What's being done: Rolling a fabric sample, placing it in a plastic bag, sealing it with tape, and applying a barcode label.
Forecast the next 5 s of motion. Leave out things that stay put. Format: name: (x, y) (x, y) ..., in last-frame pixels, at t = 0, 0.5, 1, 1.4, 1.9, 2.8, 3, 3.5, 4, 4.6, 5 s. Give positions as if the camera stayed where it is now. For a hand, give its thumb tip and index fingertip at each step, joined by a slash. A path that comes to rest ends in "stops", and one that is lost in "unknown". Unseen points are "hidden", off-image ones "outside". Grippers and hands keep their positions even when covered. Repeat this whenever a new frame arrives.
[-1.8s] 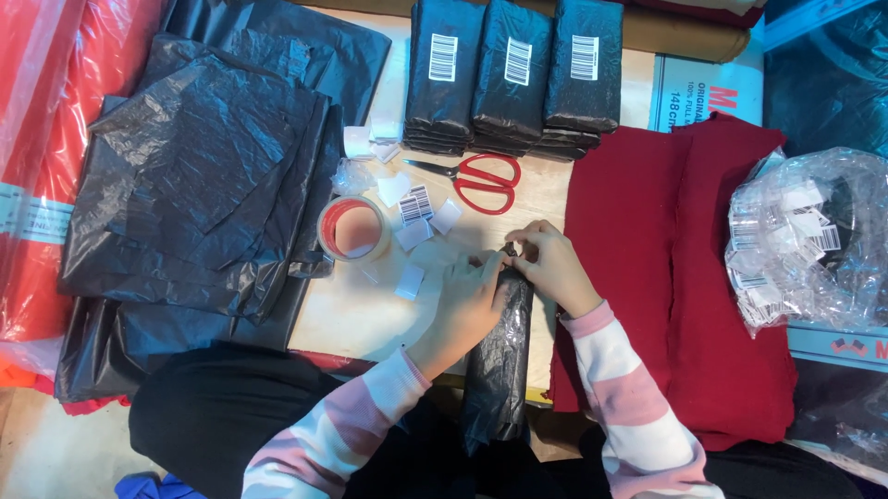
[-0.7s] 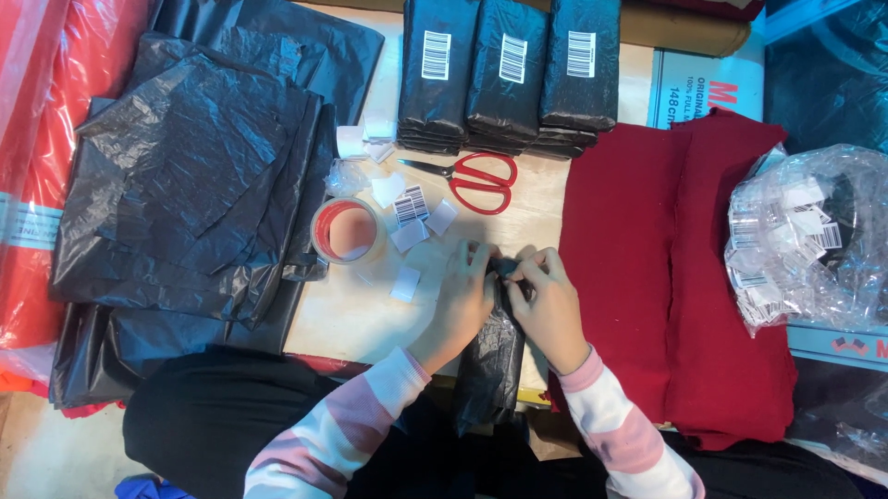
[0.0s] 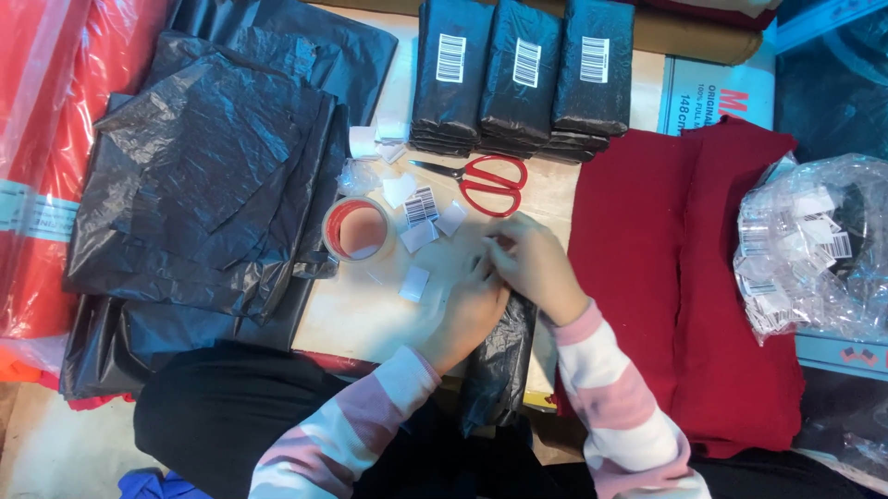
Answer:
clear tape strip: hidden hidden (375, 246) (462, 206) (514, 281) (514, 286) (514, 283) (514, 282) (513, 284) (515, 284) hidden
left hand: (509, 275)/(506, 284) (496, 286)/(491, 303) (495, 292)/(490, 308) (512, 274)/(512, 272) (511, 288)/(495, 228) (511, 289)/(490, 226) (511, 287)/(490, 228) (505, 277)/(499, 237) (500, 277)/(507, 237) (490, 269)/(502, 244) (508, 271)/(499, 243)
right hand: (487, 246)/(483, 238) (381, 266)/(394, 276) (376, 250)/(381, 249) (472, 218)/(471, 207) (530, 282)/(518, 220) (530, 284)/(505, 223) (527, 282)/(500, 224) (523, 282)/(493, 223) (525, 279)/(523, 229) (535, 281)/(527, 232) (535, 279)/(529, 238)

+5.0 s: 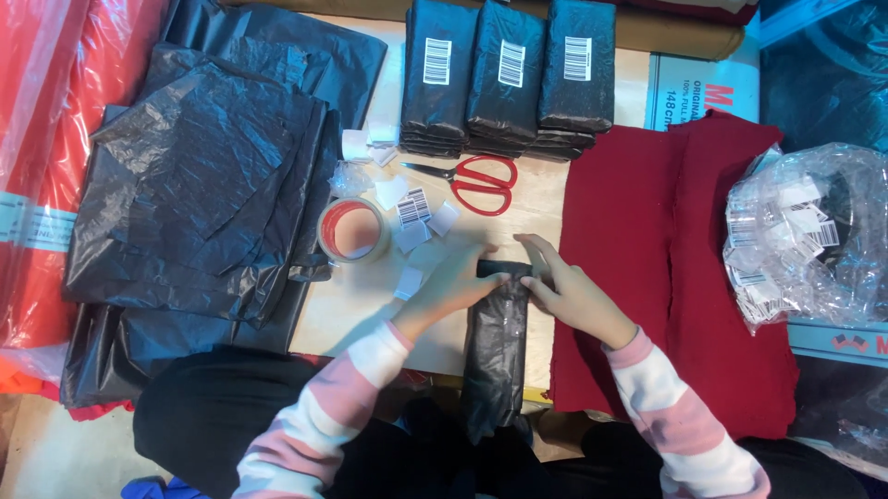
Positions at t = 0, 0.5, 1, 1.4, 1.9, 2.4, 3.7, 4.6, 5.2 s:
black plastic-wrapped package: (497, 347) (538, 270) (522, 328) (501, 333) (504, 339) (505, 339) (504, 342) (505, 346) (505, 350)
left hand: (503, 272)/(495, 245) (470, 298)/(473, 262) (519, 305)/(499, 291) (483, 271)/(474, 264) (526, 321)/(527, 303) (523, 319)/(517, 288) (487, 291)/(468, 273) (495, 289)/(485, 290) (514, 333)/(499, 293)
right hand: (529, 279)/(522, 239) (574, 371)/(559, 402) (532, 349)/(526, 338) (516, 359)/(527, 354) (516, 271)/(528, 283) (522, 287)/(530, 279) (503, 294)/(502, 289) (498, 308)/(499, 299) (516, 288)/(512, 270)

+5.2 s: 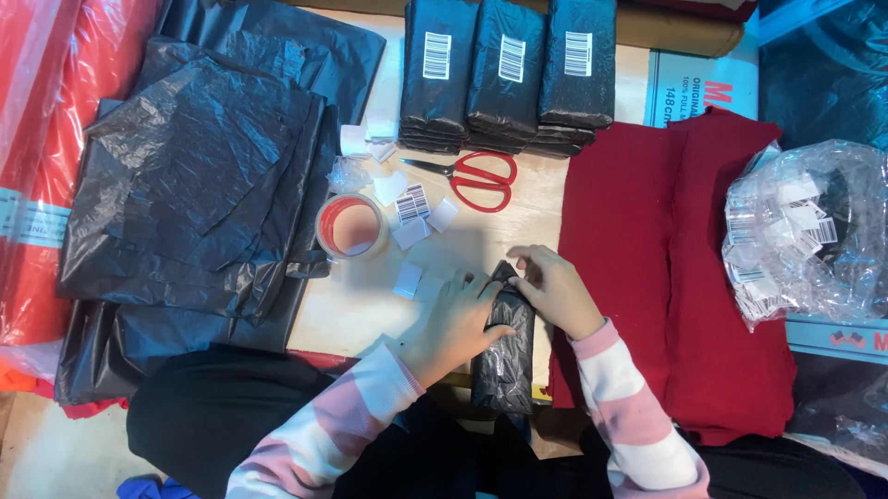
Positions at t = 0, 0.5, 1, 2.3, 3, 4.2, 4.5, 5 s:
clear tape strip: hidden hidden hidden hidden (314, 250) (524, 295) (516, 311) (513, 308)
left hand: (514, 328)/(498, 287) (516, 330)/(500, 293) (514, 322)/(509, 287) (512, 313)/(507, 314) (505, 307)/(498, 303) (500, 304)/(510, 308) (485, 298)/(511, 304) (506, 306)/(507, 306)
right hand: (516, 283)/(511, 264) (513, 285)/(515, 279) (522, 286)/(527, 285) (492, 292)/(492, 284) (332, 247)/(325, 259) (538, 299)/(532, 293) (530, 311)/(520, 269) (527, 311)/(520, 276)

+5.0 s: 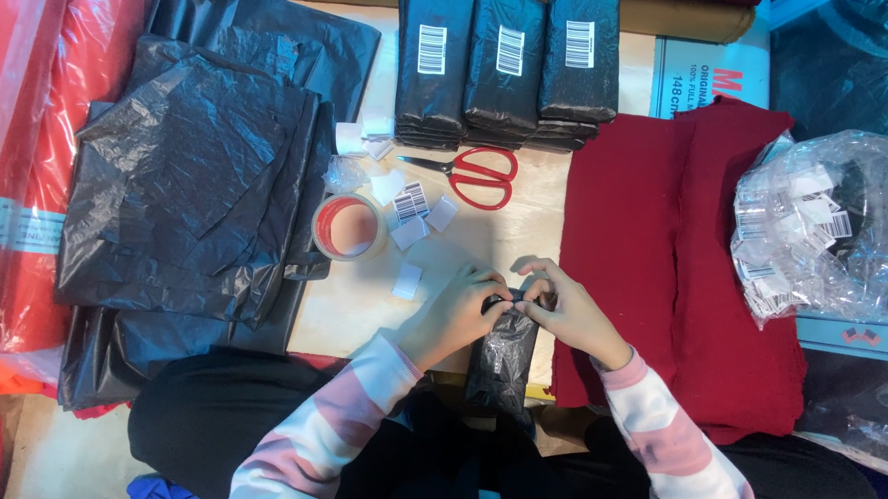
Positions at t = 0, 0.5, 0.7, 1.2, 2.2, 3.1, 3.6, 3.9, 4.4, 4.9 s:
black plastic-wrapped package: (501, 355) (500, 354) (501, 354) (501, 352) (513, 306) (511, 323) stops
left hand: (505, 304)/(506, 304) (507, 301)/(508, 302) (502, 297)/(507, 297) (507, 311)/(506, 276) (487, 349)/(495, 287) (518, 314)/(493, 262) (522, 312)/(519, 263) (519, 313)/(518, 263) (519, 312)/(517, 262) (520, 311)/(526, 271)
right hand: (526, 309)/(518, 273) (535, 313)/(543, 289) (542, 314)/(542, 291) (538, 320)/(531, 288) (564, 301)/(560, 264) (540, 308)/(541, 278) (532, 294)/(536, 283) (532, 295)/(537, 283) (536, 288)/(534, 284) (531, 288)/(536, 284)

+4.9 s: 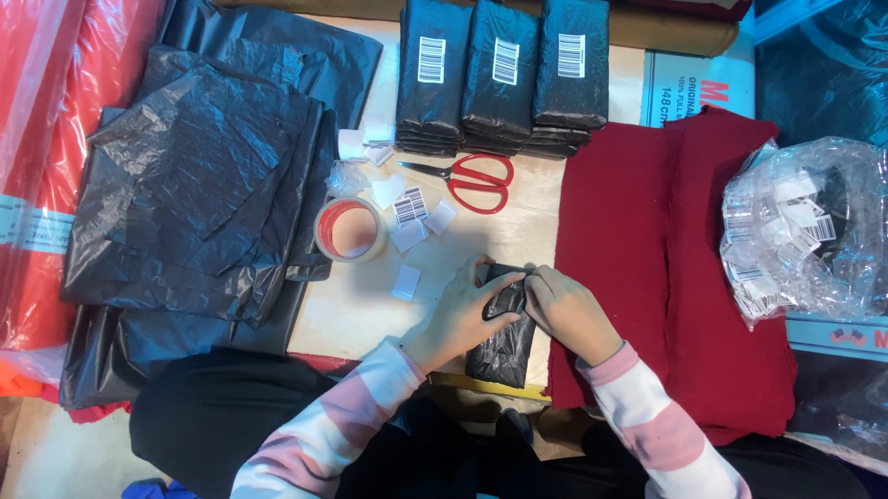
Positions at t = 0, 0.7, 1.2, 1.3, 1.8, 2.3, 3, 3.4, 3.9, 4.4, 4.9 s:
clear tape strip: hidden hidden hidden hidden hidden hidden (529, 289) (525, 288) (525, 287) (522, 287) (547, 297)
right hand: (528, 290)/(533, 286) (537, 286)/(531, 278) (530, 284)/(526, 276) (531, 283)/(528, 276) (531, 287)/(535, 269) (531, 284)/(545, 263) (535, 291)/(552, 261) (538, 296)/(554, 265) (538, 289)/(549, 260) (529, 292)/(534, 275) (563, 291)/(577, 279)

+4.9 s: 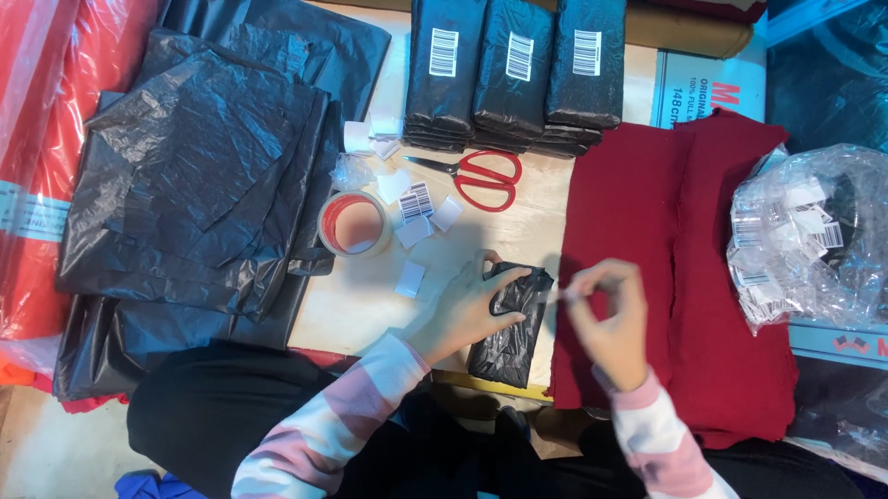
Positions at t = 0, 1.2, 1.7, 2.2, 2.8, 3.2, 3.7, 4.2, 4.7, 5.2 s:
clear tape strip: (554, 295) (616, 273) (616, 273) (616, 273) (610, 273) (612, 274) (611, 274) (613, 271) (529, 289) (522, 290)
left hand: (522, 313)/(527, 269) (523, 311)/(527, 284) (523, 313)/(525, 284) (522, 314)/(521, 281) (524, 314)/(515, 286) (529, 305)/(516, 290) (519, 295)/(518, 291) (514, 285)/(523, 281) (481, 275)/(515, 245) (489, 276)/(515, 246)
right hand: (569, 290)/(585, 278) (537, 257)/(530, 256) (536, 279)/(533, 278) (532, 290)/(530, 288) (629, 274)/(630, 275) (629, 275)/(637, 266) (629, 277)/(630, 277) (627, 271)/(638, 246) (552, 290)/(553, 261) (548, 286)/(550, 261)

